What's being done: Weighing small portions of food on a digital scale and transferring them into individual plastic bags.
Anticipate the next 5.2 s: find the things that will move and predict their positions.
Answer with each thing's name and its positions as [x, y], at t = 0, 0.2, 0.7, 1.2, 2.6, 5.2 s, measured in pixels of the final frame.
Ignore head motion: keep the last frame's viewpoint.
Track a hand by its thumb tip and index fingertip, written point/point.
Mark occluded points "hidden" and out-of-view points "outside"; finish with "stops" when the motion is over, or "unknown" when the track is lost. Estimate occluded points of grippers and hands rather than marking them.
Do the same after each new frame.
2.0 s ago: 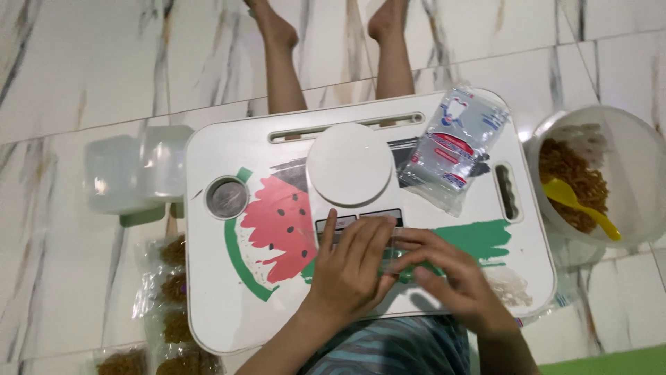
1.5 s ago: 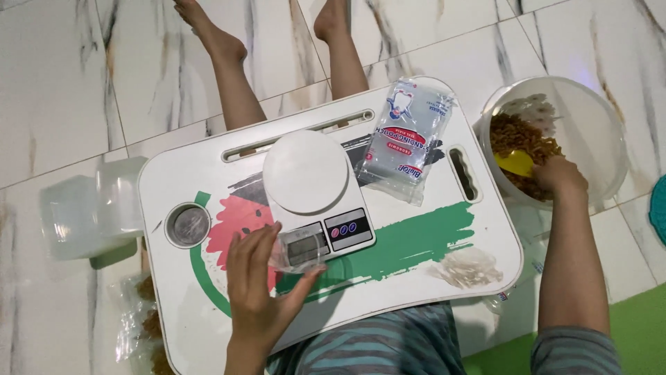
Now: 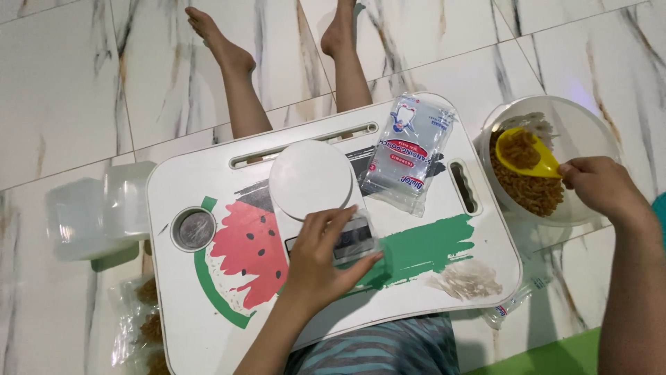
yellow plastic scoop: [533, 156] [497, 180] [412, 209] [398, 214] [546, 182] [515, 203]
small clear plastic pouch: [352, 240] [371, 238] [353, 241] [351, 239] [322, 177] [316, 181]
left hand: [377, 255]/[353, 207] [396, 250]/[374, 202] [386, 252]/[355, 200] [384, 253]/[347, 201] [377, 200]/[359, 135] [363, 193]/[357, 151]
right hand: [569, 171]/[570, 176] [538, 184]/[536, 191] [461, 206]/[455, 212] [452, 218]/[445, 205] [557, 190]/[569, 196] unknown

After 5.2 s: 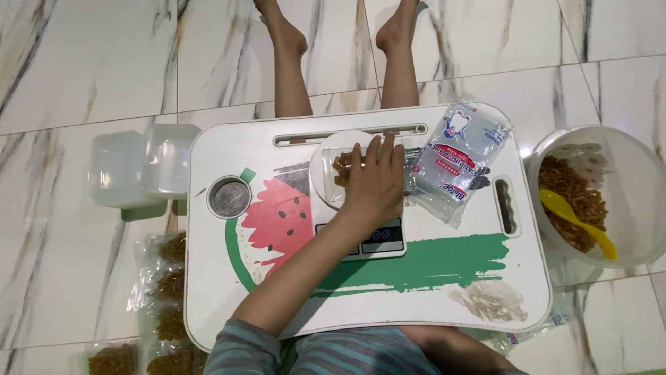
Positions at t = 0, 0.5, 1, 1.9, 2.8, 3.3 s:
small clear plastic pouch: [352, 170] [341, 179] [282, 217] [358, 270] [372, 272] [369, 279]
left hand: [397, 190]/[399, 146] [357, 182]/[358, 151] [274, 222]/[280, 197] [360, 253]/[363, 244] [366, 263]/[368, 254] [367, 259]/[373, 250]

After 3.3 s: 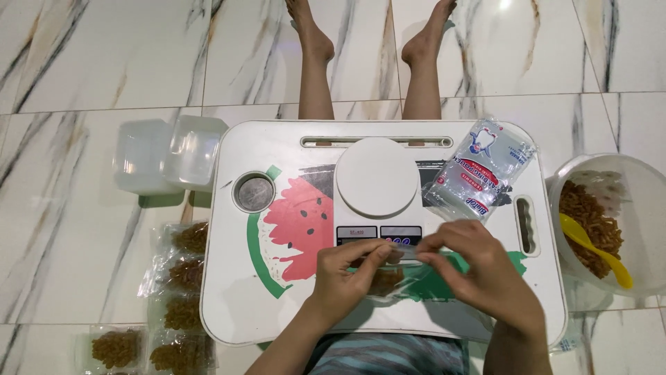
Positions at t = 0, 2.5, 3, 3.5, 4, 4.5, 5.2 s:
small clear plastic pouch: [389, 275] [130, 368] [125, 361] hidden hidden hidden hidden
printed pack of plastic pouches: [479, 173] [479, 173] [479, 173] [479, 173] [479, 173] [487, 171] [492, 169]
left hand: [390, 255]/[395, 246] outside [139, 340]/[116, 363] [85, 307]/[44, 325] [333, 228]/[326, 205] [453, 258]/[454, 224] [461, 249]/[461, 215]

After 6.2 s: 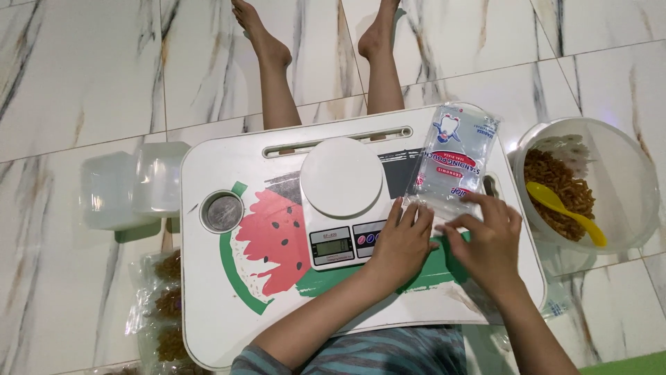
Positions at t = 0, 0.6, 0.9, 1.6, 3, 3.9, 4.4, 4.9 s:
small clear plastic pouch: hidden [444, 214] [447, 226] [382, 202] [321, 191] [329, 201] [335, 211] [335, 211]
left hand: [438, 245]/[429, 213] [436, 247]/[430, 217] [432, 258]/[428, 225] [370, 228]/[368, 217] [353, 208]/[355, 207] [352, 209]/[338, 190] [361, 211]/[350, 189] [352, 210]/[345, 186]
right hand: [444, 227]/[452, 230] [454, 217]/[450, 214] [447, 260]/[449, 259] [366, 229]/[379, 232] [360, 203]/[354, 195] [364, 201]/[356, 205] [363, 206]/[354, 220] [347, 214]/[347, 208]

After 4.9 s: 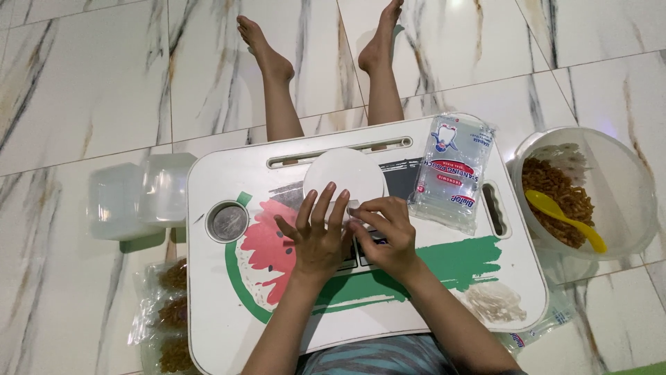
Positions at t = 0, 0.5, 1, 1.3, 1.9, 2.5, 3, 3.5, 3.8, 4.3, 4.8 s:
yellow plastic scoop: [559, 214] [559, 214] [559, 214] [559, 214] [547, 204] [541, 189] [544, 182] [574, 182] [578, 189] [575, 195] [589, 187]
small clear plastic pouch: [338, 217] [338, 217] [340, 220] [348, 221] [321, 210] stops
left hand: [355, 216]/[348, 192] [356, 216]/[355, 196] [362, 214]/[364, 199] [361, 220]/[363, 204] [348, 211]/[313, 191] stops
right hand: [351, 220]/[351, 213] [347, 225]/[344, 222] [346, 241]/[344, 236] [371, 233]/[362, 229] [564, 208]/[578, 226] [553, 204]/[564, 205] [560, 200]/[563, 208] [598, 210]/[590, 218] [603, 217]/[594, 224] [602, 223]/[595, 231] [611, 220]/[599, 227]

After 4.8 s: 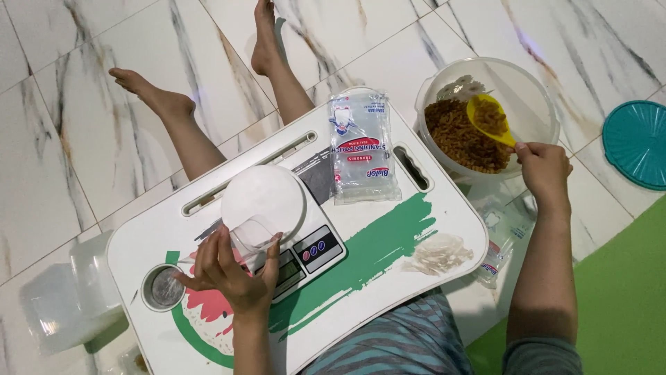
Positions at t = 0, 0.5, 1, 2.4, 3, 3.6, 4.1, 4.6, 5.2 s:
yellow plastic scoop: [493, 123] [488, 129] [355, 198] [481, 113] [484, 120] [481, 136] [476, 148] [471, 140] [422, 168]
small clear plastic pouch: [247, 237] [254, 237] [281, 255] [281, 197] [261, 205] [261, 205] [261, 205] [269, 204] [268, 256]
left hand: [276, 233]/[227, 228] [289, 239]/[233, 226] [311, 269]/[261, 229] [318, 203]/[281, 151] [150, 268]/[131, 246] [98, 328]/[98, 320] [292, 234]/[268, 201] [304, 205]/[290, 178] [245, 255]/[244, 240]
right hand: [521, 146]/[515, 155] [522, 147]/[520, 158] [408, 192]/[408, 193] [535, 121]/[531, 123] [513, 135]/[516, 141] [503, 146]/[517, 152] [493, 161]/[508, 164] [483, 154]/[501, 164] [379, 201]/[374, 182]

